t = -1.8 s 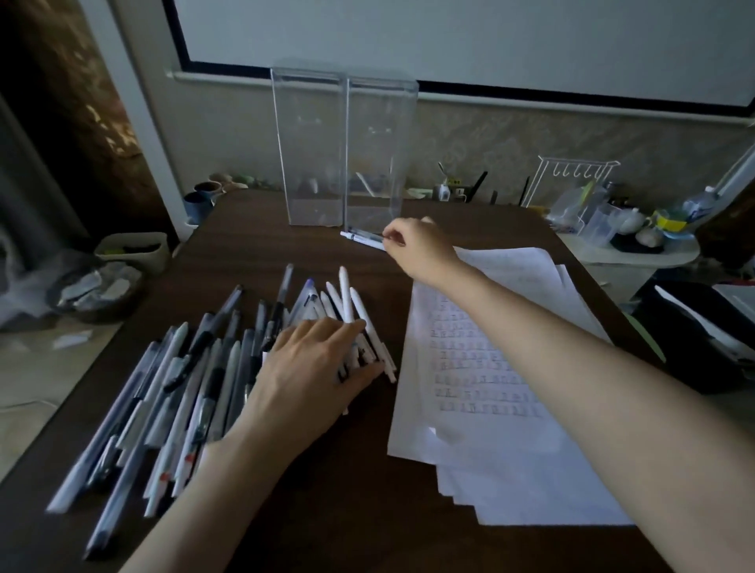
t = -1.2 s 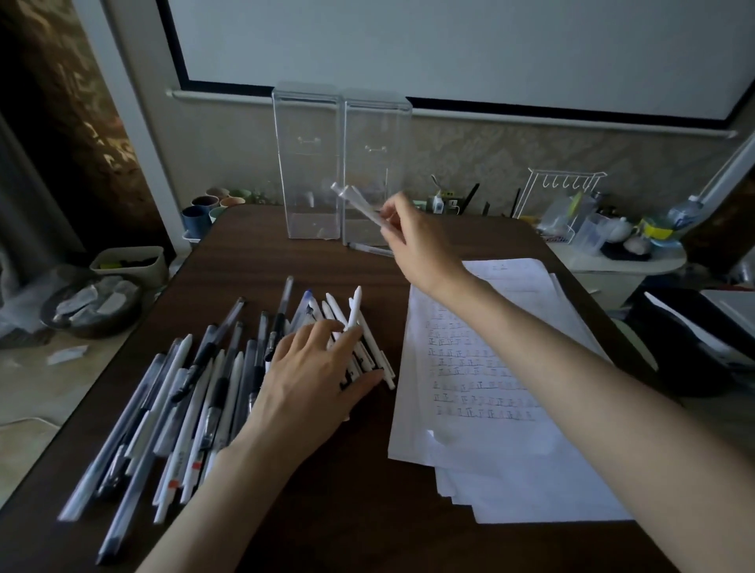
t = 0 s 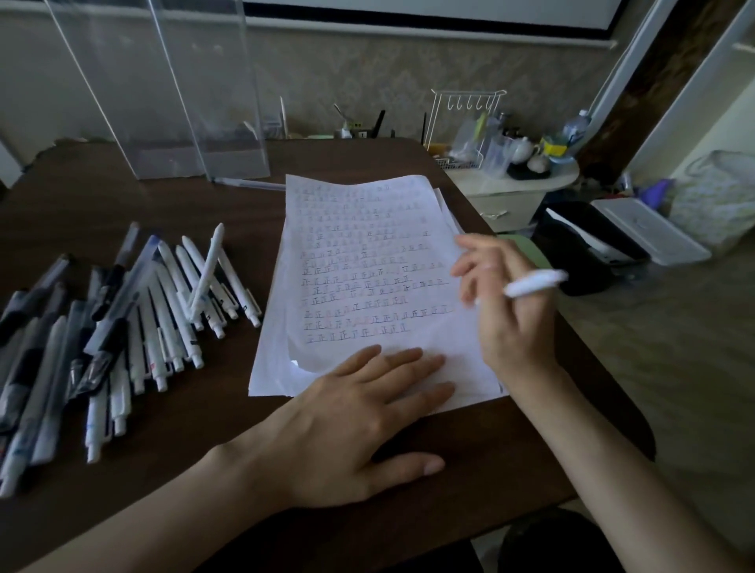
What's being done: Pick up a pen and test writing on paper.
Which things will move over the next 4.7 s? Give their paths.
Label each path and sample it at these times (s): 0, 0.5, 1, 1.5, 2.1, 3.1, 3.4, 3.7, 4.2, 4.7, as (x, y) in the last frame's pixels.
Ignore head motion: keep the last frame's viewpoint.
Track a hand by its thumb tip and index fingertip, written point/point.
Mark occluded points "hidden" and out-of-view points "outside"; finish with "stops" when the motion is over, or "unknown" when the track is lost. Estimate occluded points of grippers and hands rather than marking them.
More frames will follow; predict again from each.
white retractable pen: (517, 287) (495, 278) (486, 280) (484, 280) (492, 300) (316, 265) (193, 251) (249, 266) stops
clear gel pen with black end: (252, 184) (252, 184) (252, 184) (252, 184) (252, 184) (252, 184) (252, 184) (252, 184) (262, 185) (261, 117)
left hand: (440, 454)/(455, 375) (437, 439)/(444, 363) (436, 438)/(444, 360) (434, 437)/(441, 362) (431, 427)/(430, 358) (366, 338)/(337, 274) (256, 292)/(218, 252) (286, 289)/(259, 253) (335, 351)/(333, 300) (338, 339)/(335, 316)
right hand: (478, 250)/(451, 240) (424, 288)/(450, 308) (421, 288)/(447, 307) (419, 292)/(445, 311) (405, 280)/(424, 287) (388, 300)/(377, 272) (388, 305)/(374, 293) (382, 293)/(367, 288) (268, 181)/(261, 164) (244, 127)/(253, 130)

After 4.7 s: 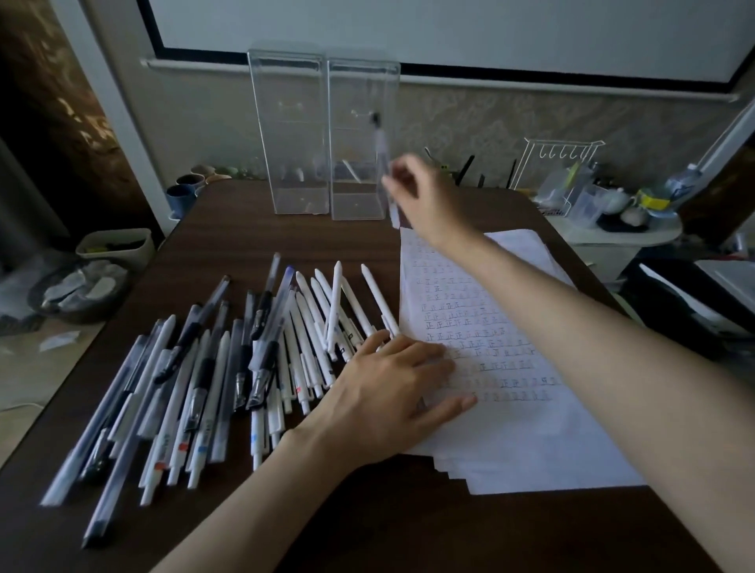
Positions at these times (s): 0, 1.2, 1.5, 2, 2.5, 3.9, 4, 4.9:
clear gel pen with black end: (386, 169) (543, 376) (530, 379) (547, 383) (548, 385) (638, 357) (634, 355) (664, 381)
left hand: (471, 394)/(453, 365) (479, 388)/(474, 355) (478, 380)/(463, 380) (495, 390)/(475, 393) (496, 391)/(464, 385) (560, 453)/(543, 410) (558, 452)/(540, 412) (536, 416)/(519, 389)
right hand: (386, 182)/(390, 184) (517, 382)/(504, 371) (515, 386)/(497, 373) (521, 378)/(496, 375) (520, 382)/(498, 372) (564, 361)/(599, 380) (563, 363)/(597, 381) (562, 354)/(595, 385)

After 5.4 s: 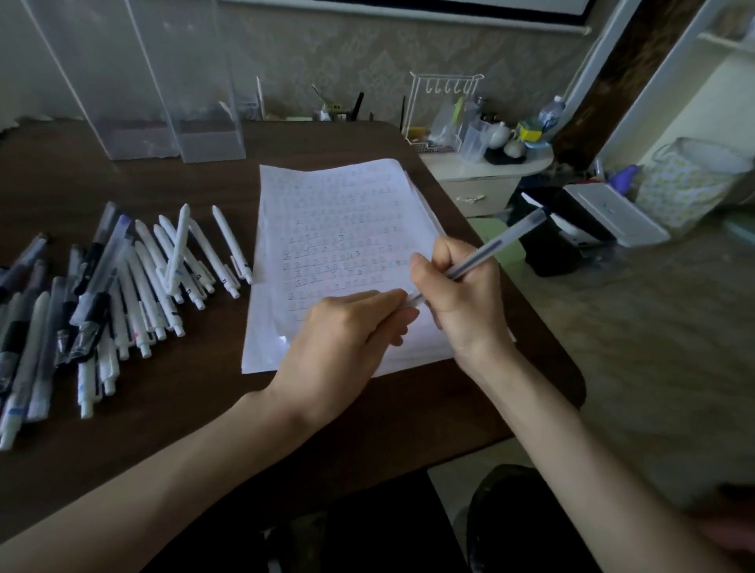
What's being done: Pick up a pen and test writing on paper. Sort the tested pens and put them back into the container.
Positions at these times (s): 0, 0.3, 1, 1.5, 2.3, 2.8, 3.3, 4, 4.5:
white retractable pen: (231, 243) (231, 243) (231, 243) (231, 243) (186, 241) (174, 250) (213, 234) hidden hidden
clear gel pen with black end: (474, 259) (664, 367) hidden hidden hidden hidden hidden hidden hidden
bunch of white pens: (153, 278) (153, 278) (153, 278) (153, 278) (171, 292) (177, 300) (203, 290) (325, 202) (338, 209)
bunch of black and clear pens: (45, 319) (45, 319) (45, 319) (45, 319) outside (5, 322) (80, 316) (120, 309) (130, 316)
left hand: (411, 305)/(405, 319) (592, 413)/(577, 375) (579, 433)/(562, 377) (342, 326)/(340, 294) (12, 329)/outside (113, 269)/(72, 237) (161, 253)/(158, 226) (188, 254)/(158, 212) (145, 253)/(106, 225)
right hand: (404, 256)/(440, 287) (581, 349)/(625, 394) (606, 461)/(601, 457) (389, 303)/(382, 276) (123, 259)/(152, 228) (122, 281)/(130, 235) (175, 257)/(152, 254) (331, 213)/(325, 173) (250, 236)/(264, 209)

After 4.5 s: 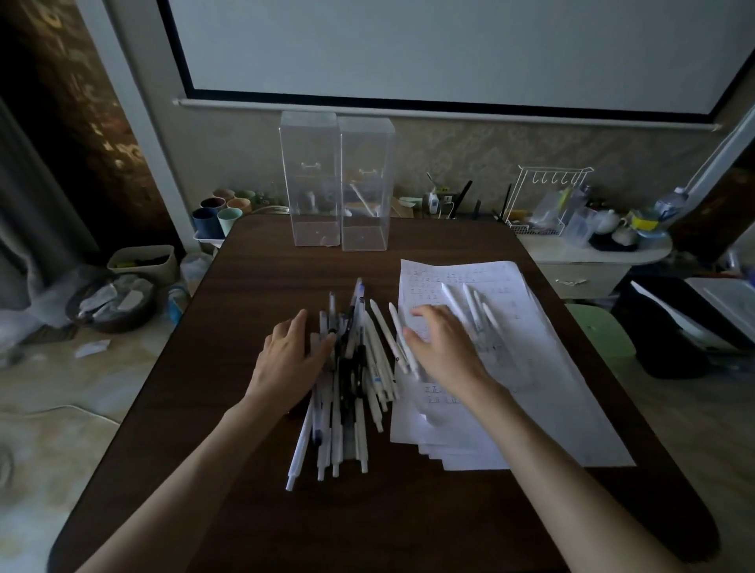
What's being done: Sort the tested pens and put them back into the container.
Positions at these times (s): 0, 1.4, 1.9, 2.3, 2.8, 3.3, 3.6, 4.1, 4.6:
bunch of black and clear pens: (336, 384) (324, 372) (328, 366) (313, 361) (288, 353) (273, 361) (273, 361) (278, 362) (289, 361)
left hand: (331, 330)/(305, 303) (323, 345)/(306, 318) (323, 344)/(307, 316) (298, 337)/(290, 311) (289, 348)/(270, 327) (251, 340)/(254, 331) (228, 335)/(238, 327) (284, 352)/(273, 326) (273, 347)/(263, 348)
right hand: (401, 325)/(411, 303) (427, 318)/(439, 297) (412, 327)/(404, 311) (395, 329)/(386, 312) (338, 323)/(349, 327) (356, 294)/(354, 305) (280, 306)/(280, 316) (318, 320)/(309, 315) (321, 331)/(323, 314)

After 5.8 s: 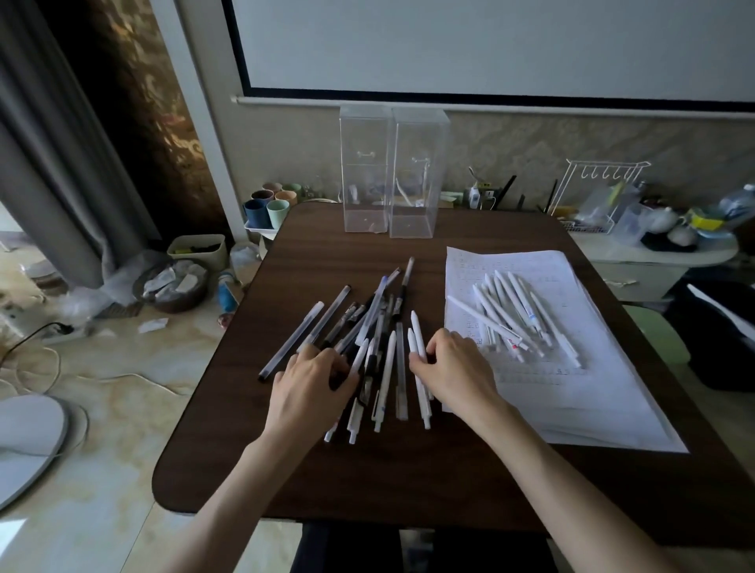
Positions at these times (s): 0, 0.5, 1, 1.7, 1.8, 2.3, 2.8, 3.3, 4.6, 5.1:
bunch of black and clear pens: (352, 331) (352, 331) (352, 331) (352, 331) (352, 331) (352, 331) (356, 319) (332, 321) (339, 336) (339, 336)
white retractable pen: (385, 380) (385, 380) (385, 380) (400, 379) (403, 375) (503, 334) hidden hidden hidden hidden
pair of white pens: (352, 392) (360, 374) (352, 379) (352, 367) (350, 365) (427, 343) (447, 350) stops
left hand: (360, 366)/(349, 366) (368, 368)/(345, 368) (360, 373)/(338, 375) (353, 368)/(332, 373) (352, 368)/(331, 379) (424, 323)/(414, 336) (408, 338)/(401, 302) (368, 326)/(345, 286) (307, 307)/(303, 291) (302, 300)/(304, 289)
right hand: (412, 348)/(431, 354) (437, 320)/(449, 344) (468, 317)/(477, 309) (391, 356)/(407, 375) (394, 353)/(410, 369) (495, 309)/(503, 326) (454, 325)/(461, 306) (423, 348)/(424, 330) (345, 159)/(364, 102) (349, 161)/(348, 105)

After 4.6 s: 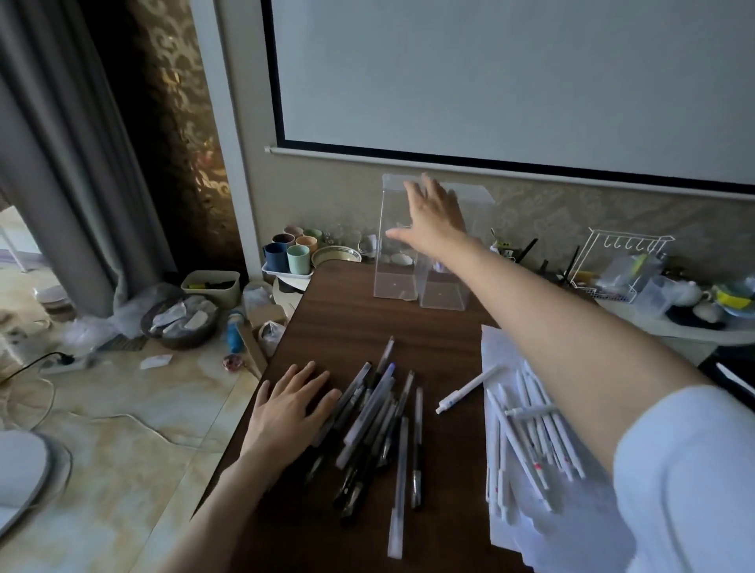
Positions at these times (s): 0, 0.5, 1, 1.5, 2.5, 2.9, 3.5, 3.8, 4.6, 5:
clear plastic container with hinged lid: (401, 239) (398, 236) (404, 246) (403, 245) (452, 276) (473, 299) (470, 289) stops
left hand: (336, 389)/(330, 366) (335, 389)/(331, 363) (345, 377)/(332, 351) (415, 279)/(374, 234) (459, 309)/(425, 258) (474, 338)/(451, 292) (461, 342)/(444, 289) (459, 341)/(444, 291) (463, 348)/(436, 291) (338, 397)/(321, 376)
right hand: (387, 231)/(410, 178) (389, 232)/(391, 177) (405, 246)/(401, 190) (405, 245)/(407, 191) (455, 251)/(460, 188) (475, 278)/(479, 223) (515, 151)/(500, 166) (555, 137)/(513, 141) (501, 249)/(508, 241) (484, 380)/(489, 344)

